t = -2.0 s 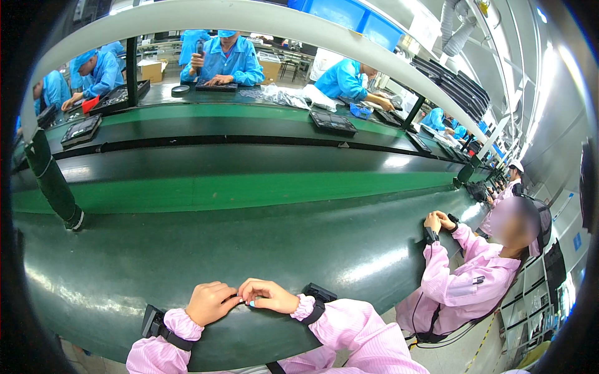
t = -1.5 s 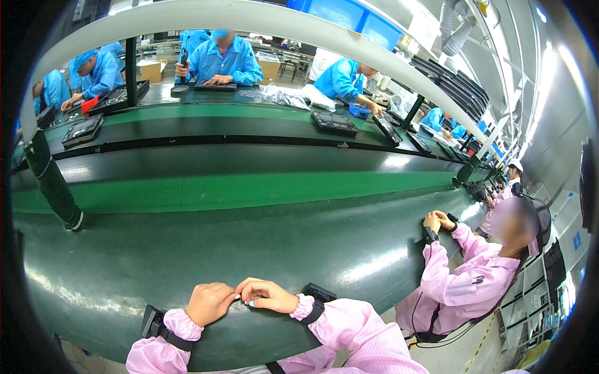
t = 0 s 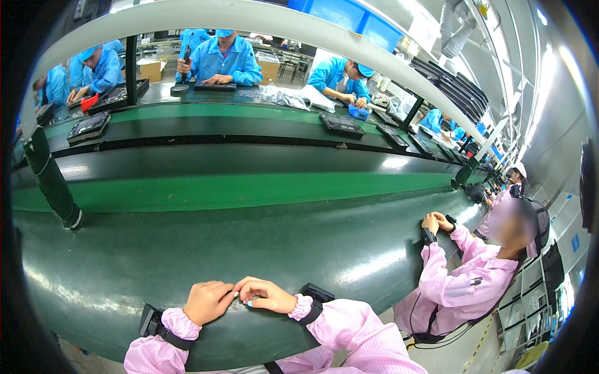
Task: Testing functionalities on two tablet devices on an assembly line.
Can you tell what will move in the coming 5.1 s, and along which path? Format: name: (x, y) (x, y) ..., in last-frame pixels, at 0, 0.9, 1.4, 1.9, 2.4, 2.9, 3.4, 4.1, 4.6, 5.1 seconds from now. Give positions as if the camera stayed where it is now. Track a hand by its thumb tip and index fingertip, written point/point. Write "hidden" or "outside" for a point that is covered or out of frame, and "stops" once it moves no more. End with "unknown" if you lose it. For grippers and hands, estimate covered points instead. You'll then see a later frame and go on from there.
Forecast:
right hand: (251, 306)/(243, 300) (251, 306)/(242, 301) (240, 299)/(234, 292) (240, 296)/(233, 291) (243, 306)/(237, 302) stops

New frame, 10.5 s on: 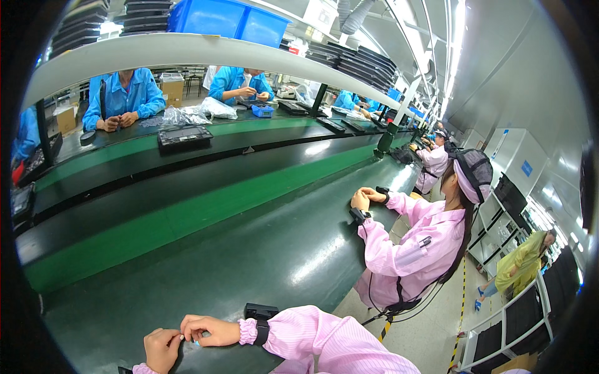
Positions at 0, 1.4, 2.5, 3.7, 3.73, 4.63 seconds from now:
left hand: (180, 338)/(177, 336) (179, 338)/(176, 334) (185, 338)/(180, 334) (186, 319)/(184, 317) (191, 319)/(188, 317) (192, 324)/(191, 322)
right hand: (200, 342)/(192, 342) (200, 342)/(191, 341) (197, 336)/(190, 334) (193, 311)/(190, 310) (195, 309)/(194, 309) (198, 316)/(199, 310)

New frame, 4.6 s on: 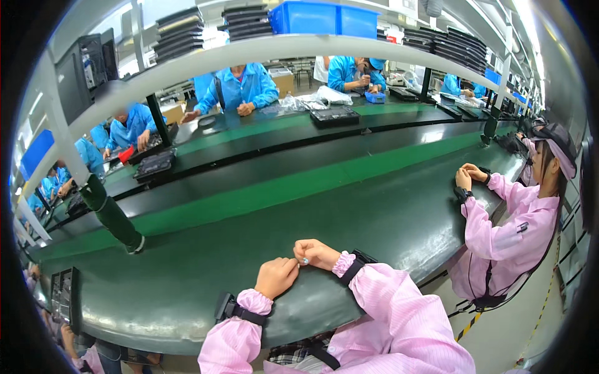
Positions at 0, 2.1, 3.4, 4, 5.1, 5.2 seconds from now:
right hand: (305, 259)/(307, 254) (318, 263)/(318, 255) (316, 262)/(318, 256) (314, 266)/(324, 253) (310, 273)/(318, 260) (308, 273)/(316, 260)

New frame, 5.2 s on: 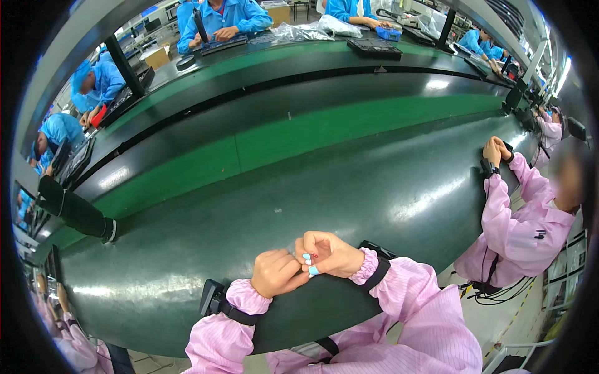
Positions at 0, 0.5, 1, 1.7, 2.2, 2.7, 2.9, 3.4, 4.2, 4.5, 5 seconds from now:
left hand: (307, 271)/(294, 269) (312, 288)/(292, 288) (308, 297)/(308, 287) (291, 297)/(286, 292) (292, 302)/(299, 294) (298, 305)/(295, 301) (299, 302)/(291, 297) (287, 297)/(292, 289) (291, 295)/(299, 290) (295, 298)/(299, 294) (292, 297)/(291, 293)
right hand: (309, 274)/(318, 256) (326, 299)/(331, 263) (319, 302)/(329, 271) (294, 317)/(308, 290) (311, 308)/(326, 280) (313, 315)/(321, 288) (302, 320)/(312, 293) (300, 305)/(317, 279) (311, 305)/(325, 276) (313, 307)/(326, 280) (307, 307)/(318, 281)

